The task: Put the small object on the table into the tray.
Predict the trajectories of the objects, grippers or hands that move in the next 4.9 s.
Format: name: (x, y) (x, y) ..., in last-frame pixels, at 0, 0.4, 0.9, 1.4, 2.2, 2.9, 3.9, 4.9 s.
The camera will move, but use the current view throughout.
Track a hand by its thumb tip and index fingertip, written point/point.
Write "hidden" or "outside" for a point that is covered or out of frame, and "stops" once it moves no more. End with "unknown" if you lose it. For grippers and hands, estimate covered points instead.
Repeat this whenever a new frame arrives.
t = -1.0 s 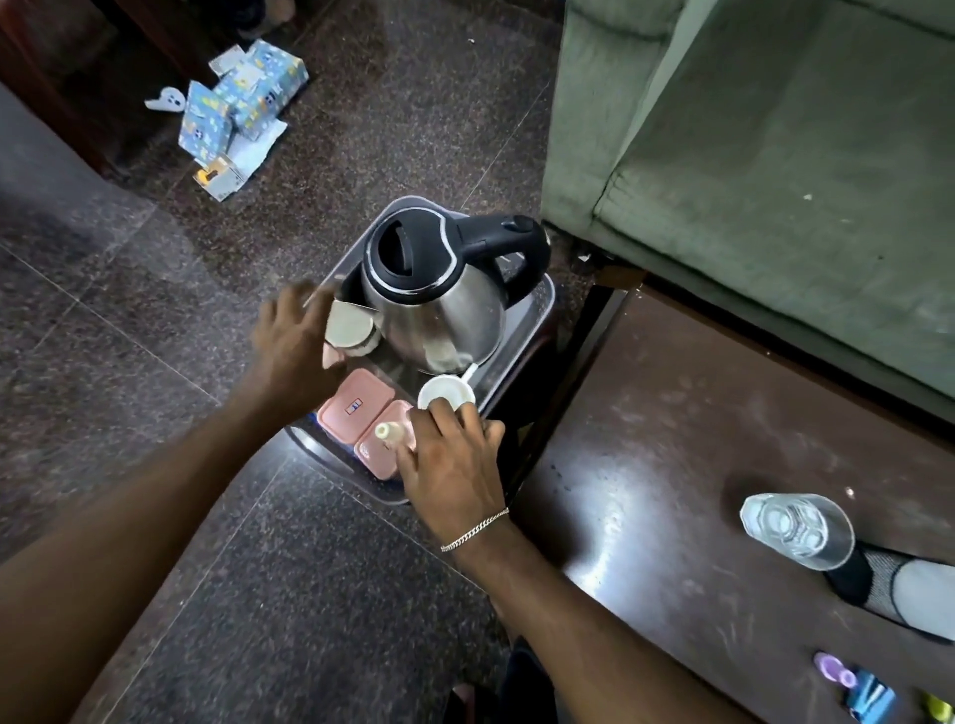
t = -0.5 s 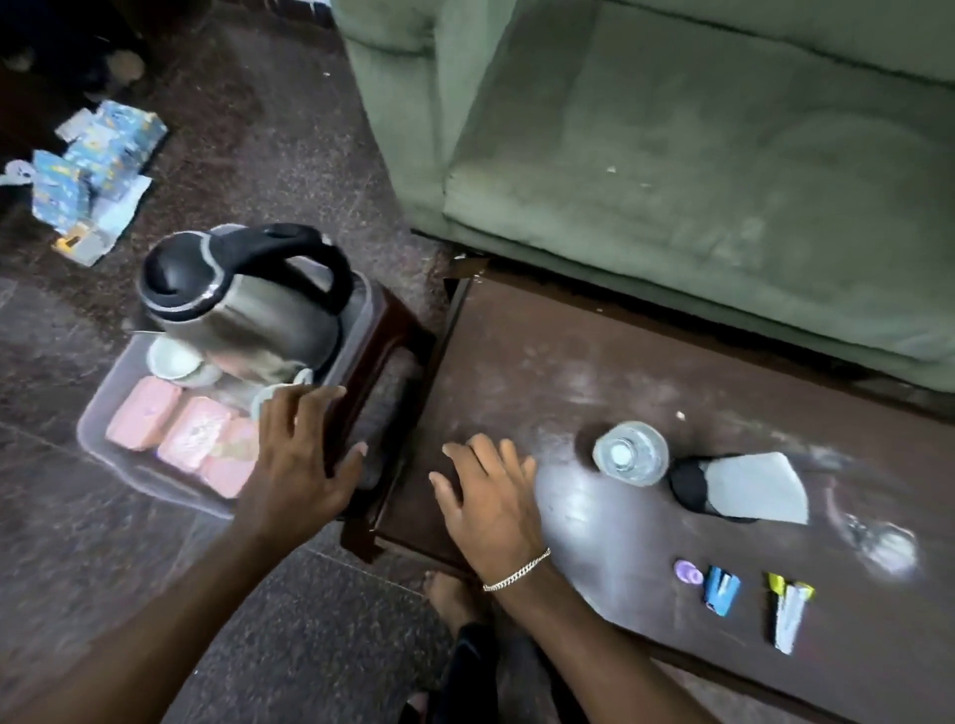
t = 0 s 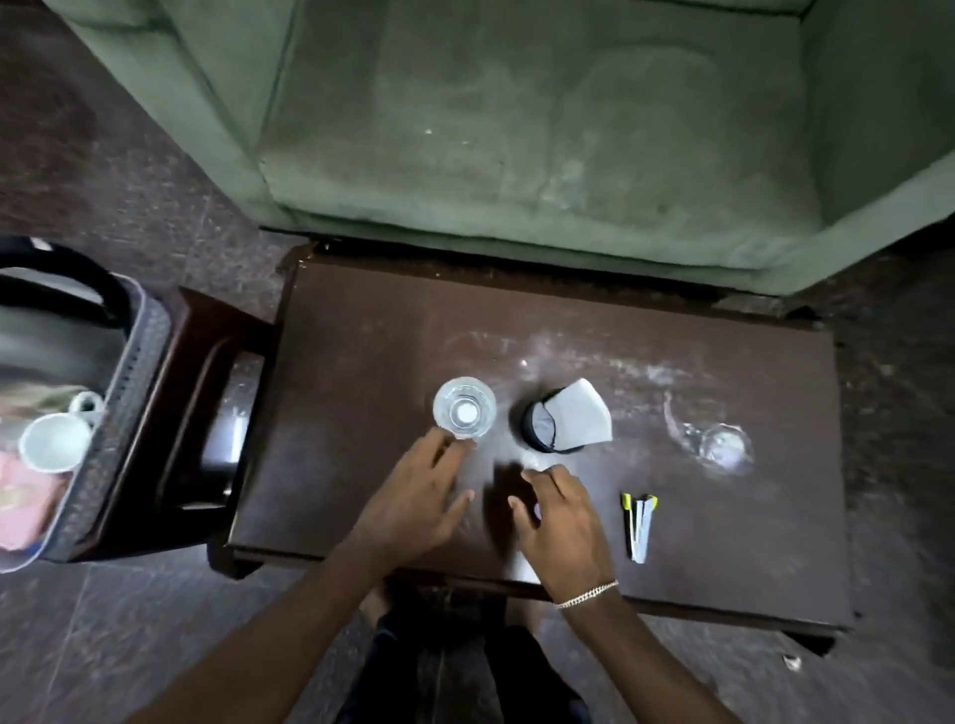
small purple cap-like object: (544, 510) (544, 510) (544, 515) (346, 484) outside outside outside outside
small blue stapler: (572, 519) (579, 518) (582, 516) (394, 479) outside outside outside outside
left hand: (471, 493)/(472, 445) (530, 527)/(539, 493) (543, 515)/(545, 506) (335, 489)/(340, 482) outside outside (345, 484)/(348, 433) (604, 508)/(664, 495)
right hand: (516, 507)/(527, 482) (566, 533)/(582, 495) (566, 536)/(578, 503) (380, 502)/(387, 455) outside outside (373, 489)/(387, 451) (631, 535)/(648, 521)

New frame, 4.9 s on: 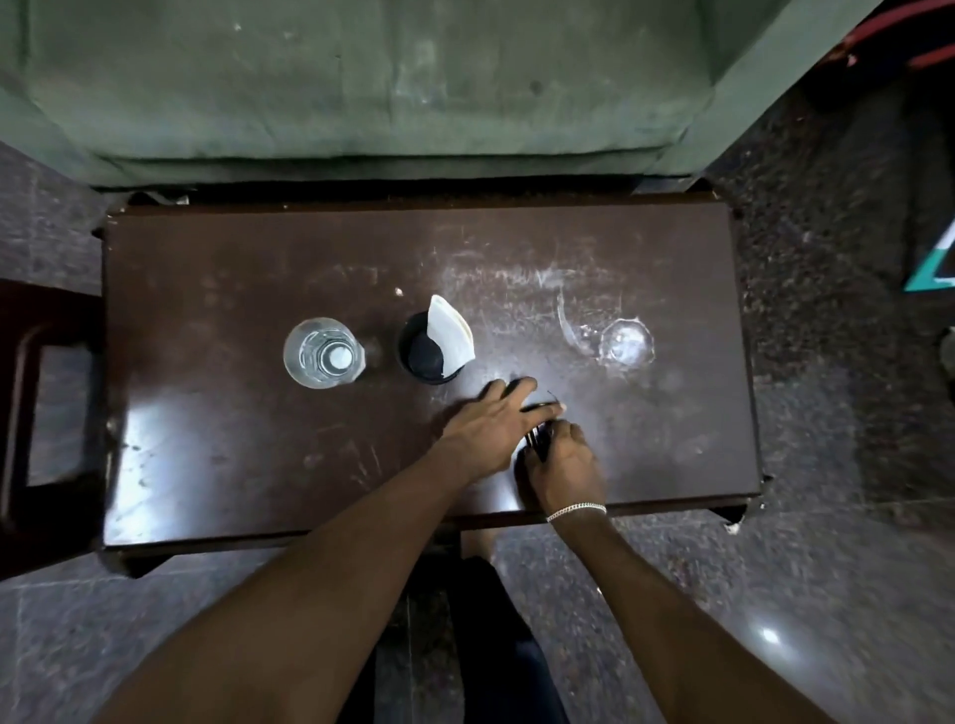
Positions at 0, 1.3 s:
bunch of white sachets with yellow tips: (539, 433) outside
left hand: (499, 430)/(558, 404) outside
right hand: (531, 451)/(549, 433) outside

